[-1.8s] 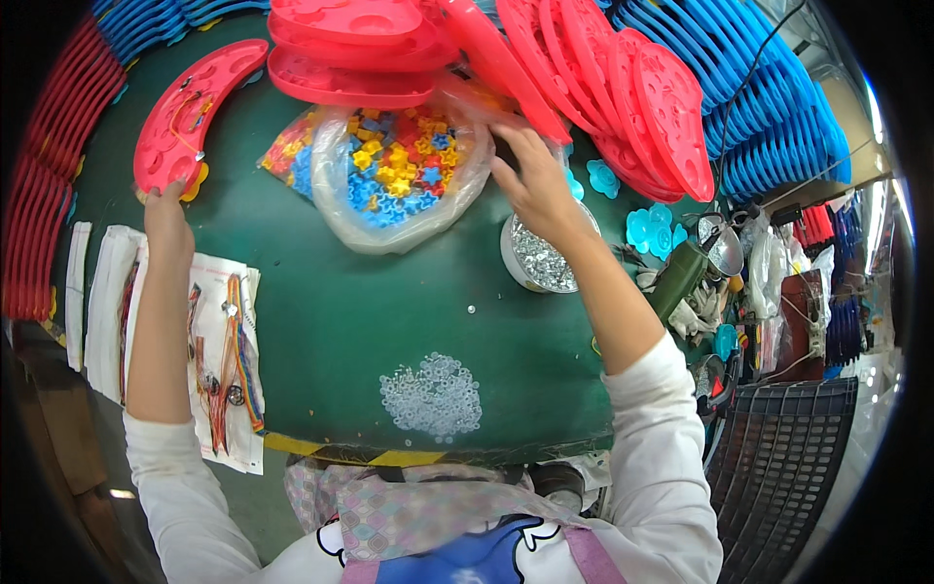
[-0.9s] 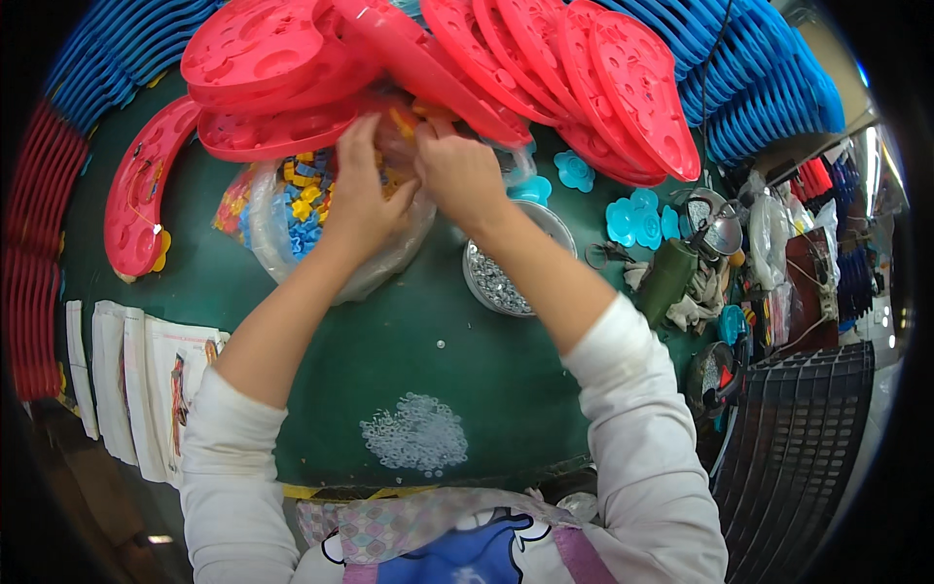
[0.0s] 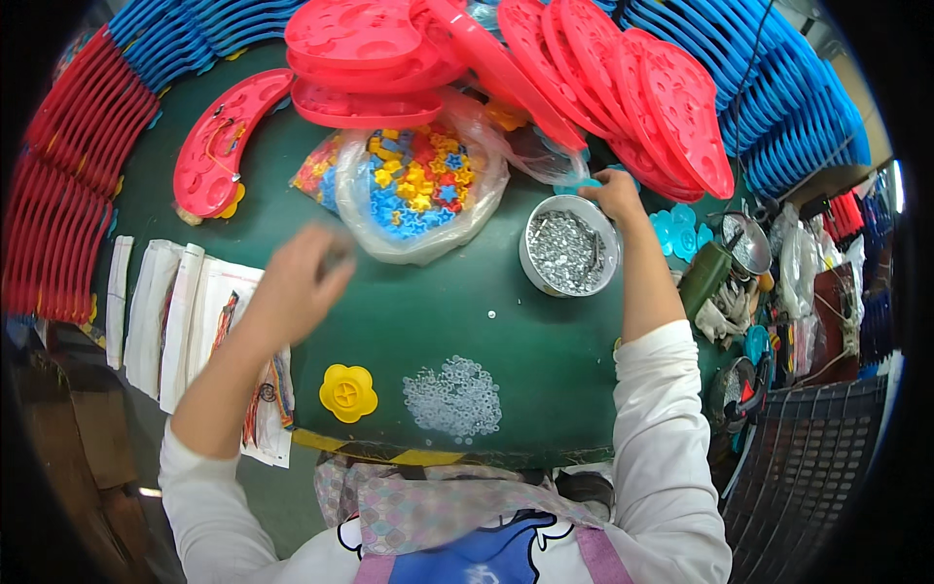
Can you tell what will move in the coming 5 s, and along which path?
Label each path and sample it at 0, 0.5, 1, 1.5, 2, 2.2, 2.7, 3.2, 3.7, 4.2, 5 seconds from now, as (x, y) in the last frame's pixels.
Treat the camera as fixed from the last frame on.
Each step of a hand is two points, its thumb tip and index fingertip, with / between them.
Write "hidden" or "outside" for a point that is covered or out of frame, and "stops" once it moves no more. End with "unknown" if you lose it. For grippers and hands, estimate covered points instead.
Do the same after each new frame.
pink crescent toy tray: (352, 28) (334, 134) (329, 232) (451, 347) (449, 346) (442, 344) stops
light blue plastic flower: (578, 187) (541, 364) (541, 376) hidden hidden hidden hidden hidden hidden hidden hidden
small yellow star: hidden hidden hidden hidden hidden hidden hidden hidden hidden (461, 348) (458, 372)
left hand: (340, 262)/(333, 243) (270, 50)/(286, 48) (193, 317)/(216, 294) (334, 393)/(318, 357) (341, 394)/(324, 367) (345, 385)/(323, 361) (405, 410)/(395, 392) (422, 173)/(417, 175) (440, 309)/(433, 290) (434, 372)/(433, 363) (434, 386)/(436, 374)
right hand: (576, 191)/(589, 178) (553, 383)/(547, 368) (603, 299)/(558, 259) (558, 359)/(561, 320) (553, 358)/(562, 321) (555, 358)/(561, 324) (545, 314)/(561, 266) (428, 194)/(438, 173) (440, 217)/(435, 197) (481, 351)/(471, 334) (472, 353)/(469, 346)

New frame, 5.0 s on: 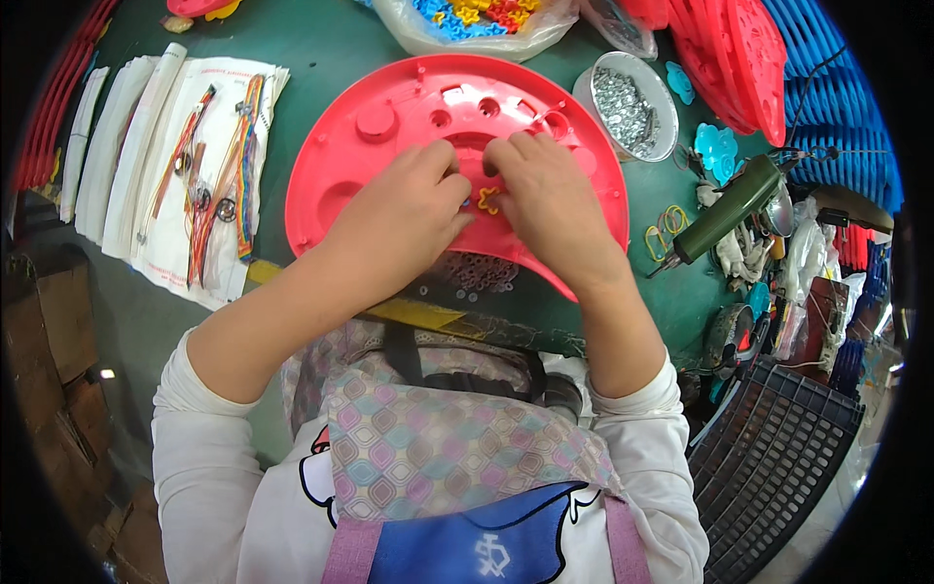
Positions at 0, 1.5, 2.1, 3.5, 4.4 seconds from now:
wire harness with orange circuit strip: (182, 158) (182, 158) (182, 158) (182, 158) (225, 191)
left hand: (450, 215)/(455, 199) (443, 199)/(443, 187) (441, 188)/(441, 178) (149, 183)/(136, 179) (192, 202)/(169, 175)
right hand: (499, 191)/(498, 180) (491, 229)/(487, 216) (497, 209)/(497, 196) (329, 156)/(313, 130) (254, 124)/(236, 125)

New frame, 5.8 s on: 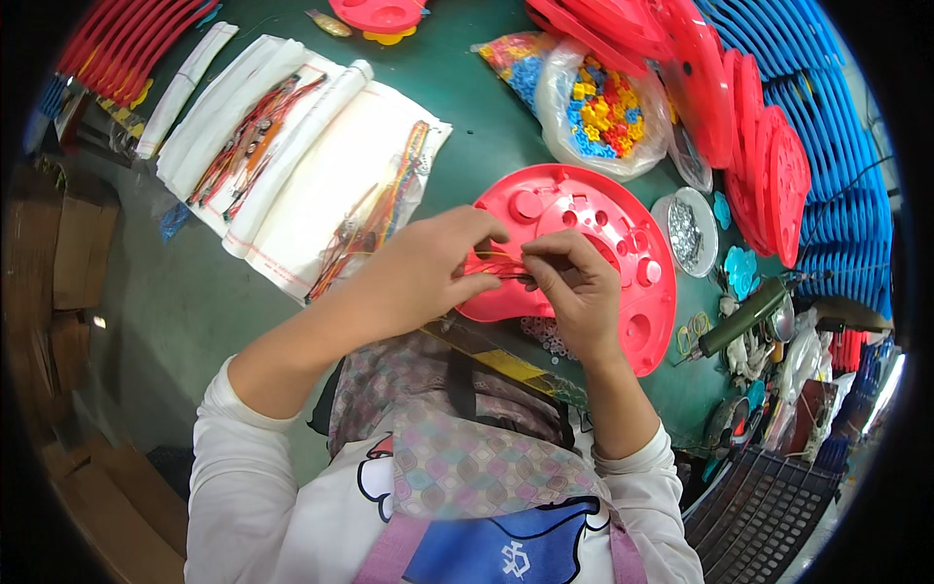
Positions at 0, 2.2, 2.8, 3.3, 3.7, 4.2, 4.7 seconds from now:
wire harness with orange circuit strip: (499, 264) (561, 272) (567, 286) (570, 284) (574, 284) (581, 291) (586, 291)
green electric screwdriver: (741, 317) (741, 317) (750, 320) (716, 371) (685, 376) (723, 352) (728, 333)
left hand: (489, 276)/(493, 239) (558, 274)/(564, 256) (551, 286)/(557, 274) (554, 279)/(558, 270) (562, 279)/(565, 272) (564, 308)/(572, 295) (567, 302)/(567, 287)
right hand: (527, 264)/(524, 244) (638, 359)/(653, 343) (754, 324)/(739, 314) (707, 428)/(674, 312) (672, 431)/(638, 303) (731, 433)/(729, 296) (721, 423)/(715, 280)

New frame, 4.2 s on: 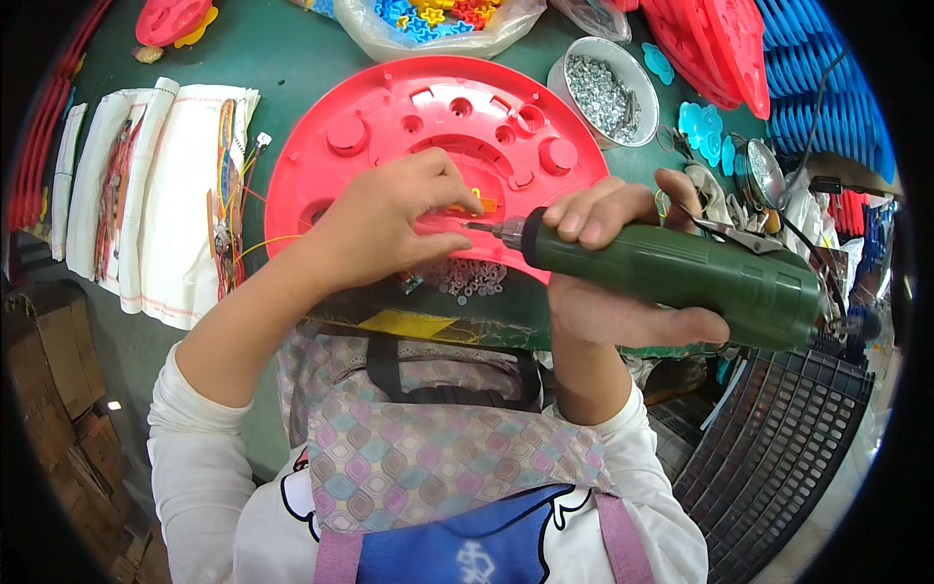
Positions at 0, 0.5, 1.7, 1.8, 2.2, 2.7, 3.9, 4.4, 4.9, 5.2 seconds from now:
wire harness with orange circuit strip: (460, 209) (467, 208) (456, 208) (457, 208) (459, 209) (480, 203) (320, 224) (459, 200) (445, 195) (445, 195)
green electric screwdriver: (671, 273) (670, 238) (627, 227) (623, 216) (633, 189) (699, 217) (689, 211) (672, 267) (608, 356) (632, 378)
left hand: (453, 235)/(457, 215) (457, 225)/(446, 208) (444, 215)/(430, 204) (446, 215)/(433, 204) (451, 214)/(439, 202) (483, 225)/(485, 194) (478, 214)/(478, 199) (468, 215)/(466, 194) (439, 294)/(439, 283) (444, 286)/(434, 280)
right hand: (725, 377)/(676, 161) (704, 370)/(642, 139) (623, 331)/(527, 109) (629, 324)/(528, 102) (689, 299)/(549, 82) (725, 340)/(645, 117) (697, 312)/(591, 112) (743, 361)/(643, 134) (663, 430)/(577, 235) (686, 445)/(625, 244)

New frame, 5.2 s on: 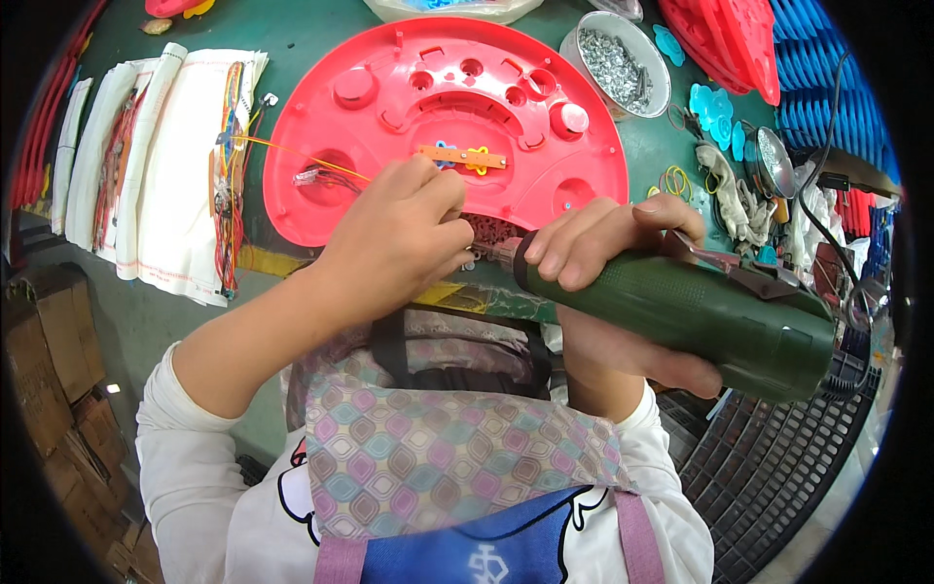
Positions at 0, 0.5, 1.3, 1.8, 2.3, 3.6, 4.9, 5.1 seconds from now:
wire harness with orange circuit strip: (455, 156) (431, 158) (397, 195) (444, 148) (457, 156) (470, 170) (462, 148) (462, 148)
green electric screwdriver: (679, 307) (662, 161) (623, 104) (631, 129) (721, 205) (775, 262) (750, 295) (754, 292)
left hand: (453, 252)/(443, 243) (427, 163)/(426, 148) (351, 184)/(367, 160) (409, 112)/(413, 84) (423, 150)/(437, 121) (511, 99)/(534, 79) (575, 238)/(580, 221) (571, 237)/(574, 218)
right hand: (712, 417)/(648, 192) (720, 301)/(561, 22) (770, 198)/outside (699, 173)/(565, 40) (773, 281)/(710, 117) (789, 272)/(775, 218) (771, 389)/(778, 220) (778, 387)/(783, 216)

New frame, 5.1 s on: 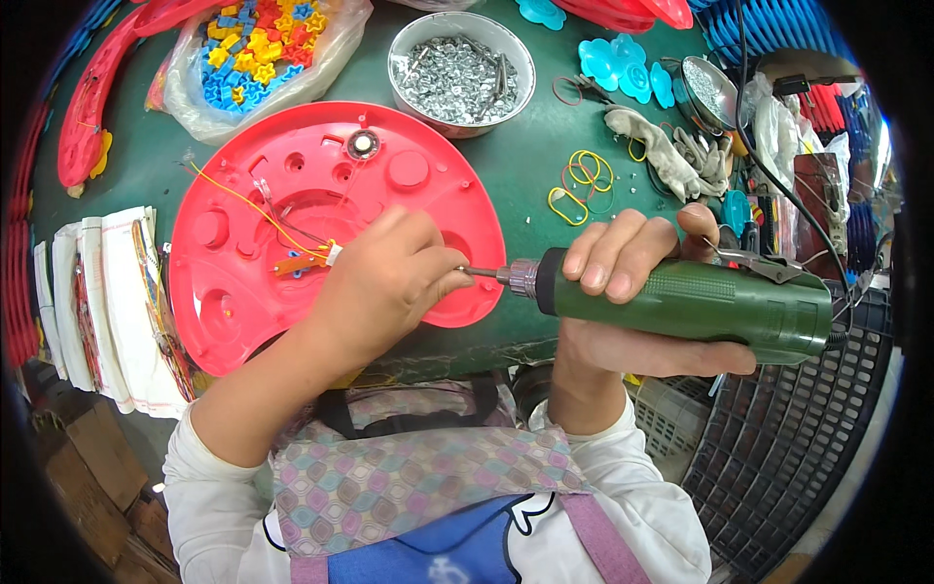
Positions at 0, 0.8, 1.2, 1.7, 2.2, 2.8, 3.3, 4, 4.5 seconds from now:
green electric screwdriver: (683, 302) (667, 329) (659, 333) (650, 347) (611, 302) (592, 281) (443, 352) (196, 353) (211, 345)
left hand: (456, 285)/(451, 267) (436, 295)/(424, 285) (432, 297)/(424, 285) (435, 294)/(426, 281) (407, 281)/(403, 270) (406, 278)/(413, 262) (323, 318)/(311, 302) (241, 318)/(219, 313) (244, 323)/(225, 317)
right hand: (745, 402)/(704, 189) (727, 436)/(680, 215) (721, 443)/(664, 217) (710, 465)/(650, 216) (638, 413)/(573, 200) (642, 389)/(501, 190) (638, 500)/(317, 165) (319, 498)/(141, 229) (337, 473)/(149, 236)

